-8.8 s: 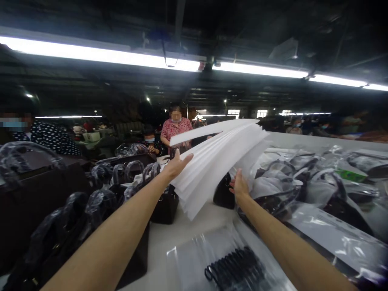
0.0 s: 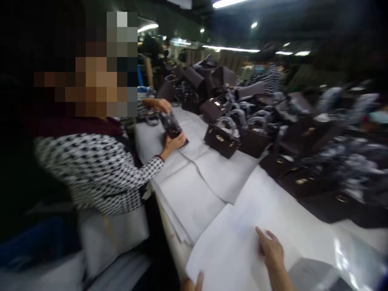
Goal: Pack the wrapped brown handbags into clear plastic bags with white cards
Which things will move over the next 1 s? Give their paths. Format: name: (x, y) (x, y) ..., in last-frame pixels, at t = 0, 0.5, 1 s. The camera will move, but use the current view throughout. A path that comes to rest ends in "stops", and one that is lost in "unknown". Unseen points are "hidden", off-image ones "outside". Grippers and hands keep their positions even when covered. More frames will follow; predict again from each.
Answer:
small white foam piece: hidden outside (98, 288)

